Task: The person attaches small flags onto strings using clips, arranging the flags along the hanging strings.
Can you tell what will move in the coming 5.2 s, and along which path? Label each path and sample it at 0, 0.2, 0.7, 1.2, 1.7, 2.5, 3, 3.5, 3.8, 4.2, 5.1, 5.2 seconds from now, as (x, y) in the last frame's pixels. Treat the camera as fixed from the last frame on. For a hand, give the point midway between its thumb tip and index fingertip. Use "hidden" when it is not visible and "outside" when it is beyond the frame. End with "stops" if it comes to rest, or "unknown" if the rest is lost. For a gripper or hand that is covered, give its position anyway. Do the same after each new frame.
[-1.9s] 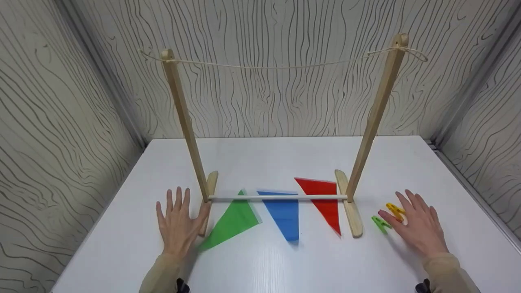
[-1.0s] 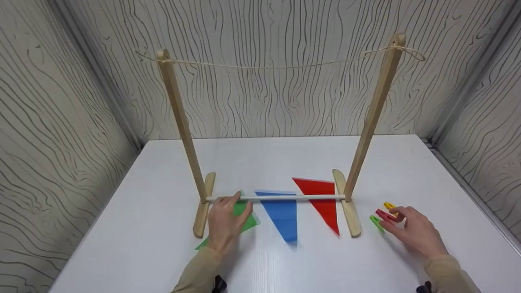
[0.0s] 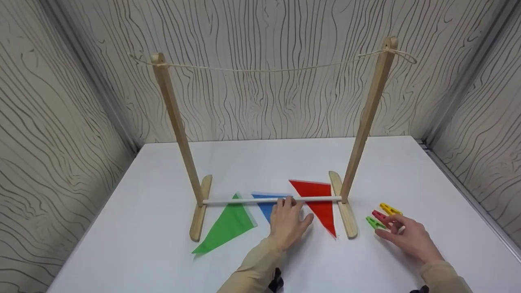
red triangular flag: (318, 199) (318, 199) (318, 200) (318, 208) (317, 208) (316, 213) (317, 215) (316, 216) (315, 216) (312, 216) (309, 220) (309, 220)
left hand: (314, 216) (320, 217) (323, 223) (318, 228) (314, 218) (314, 221) (316, 218) (317, 221) (315, 216) (314, 213) (312, 220) (312, 221)

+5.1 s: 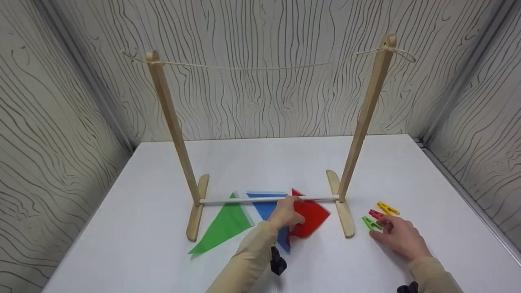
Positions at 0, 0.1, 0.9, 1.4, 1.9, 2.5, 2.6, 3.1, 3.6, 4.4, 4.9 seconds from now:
red triangular flag: (306, 219) (306, 219) (305, 220) (305, 216) (305, 212) (304, 212) (303, 212) (302, 208) (300, 206) (306, 189) (308, 182)
blue triangular flag: (268, 209) (268, 209) (268, 209) (268, 209) (268, 209) (268, 209) (268, 209) (268, 209) (268, 209) (283, 216) (286, 214)
green clip: (371, 224) (371, 224) (371, 224) (371, 223) (369, 225) (369, 218) (369, 217) (369, 214) (367, 210) (361, 186) (364, 174)
left hand: (310, 219) (310, 220) (313, 207) (311, 204) (313, 201) (310, 197) (310, 197) (308, 191) (310, 188) (308, 174) (308, 168)
right hand: (379, 236) (379, 236) (379, 235) (379, 234) (378, 236) (378, 228) (378, 226) (377, 222) (375, 216) (371, 190) (376, 179)

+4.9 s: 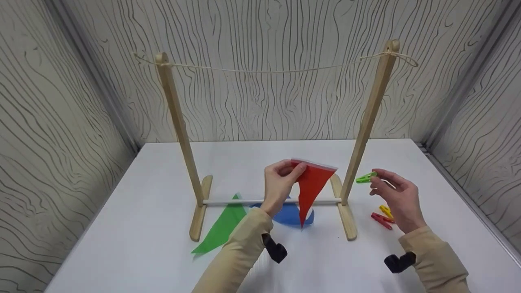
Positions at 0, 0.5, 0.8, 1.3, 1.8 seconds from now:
red triangular flag: (310, 184) (314, 176) (318, 171) (322, 164) (327, 157)
green clip: (366, 177) (370, 166) (373, 156) (374, 144) (377, 127)
left hand: (310, 170) (311, 164) (313, 159) (314, 151) (315, 145)
right hand: (378, 183) (382, 170) (385, 160) (387, 148) (391, 134)

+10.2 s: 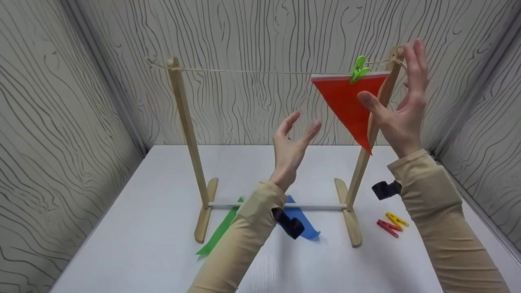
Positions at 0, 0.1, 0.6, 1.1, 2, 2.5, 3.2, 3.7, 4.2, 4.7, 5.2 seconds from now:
blue triangular flag: (298, 217) (298, 217) (298, 217) (298, 217) (298, 217) (298, 217) (294, 221) (294, 224) (294, 227) (290, 228) (290, 229)

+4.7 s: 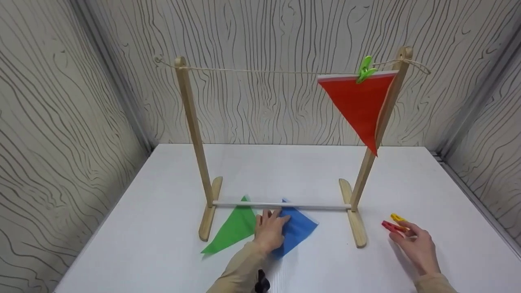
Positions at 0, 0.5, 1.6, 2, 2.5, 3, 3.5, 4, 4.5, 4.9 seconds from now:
blue triangular flag: (294, 228) (294, 228) (291, 233) (291, 234) (287, 238) (286, 238) (285, 239) (279, 236) (277, 230) (275, 221)
red clip: (393, 227) (393, 227) (393, 227) (393, 227) (393, 227) (393, 228) (392, 225) (392, 220) (386, 215) (382, 209)
left hand: (291, 231) (293, 233) (294, 229) (293, 226) (290, 224) (290, 223) (292, 220) (291, 217) (289, 209) (283, 199)
right hand: (401, 233) (401, 234) (405, 237) (406, 237) (406, 238) (405, 239) (405, 237) (403, 229) (396, 224) (391, 217)

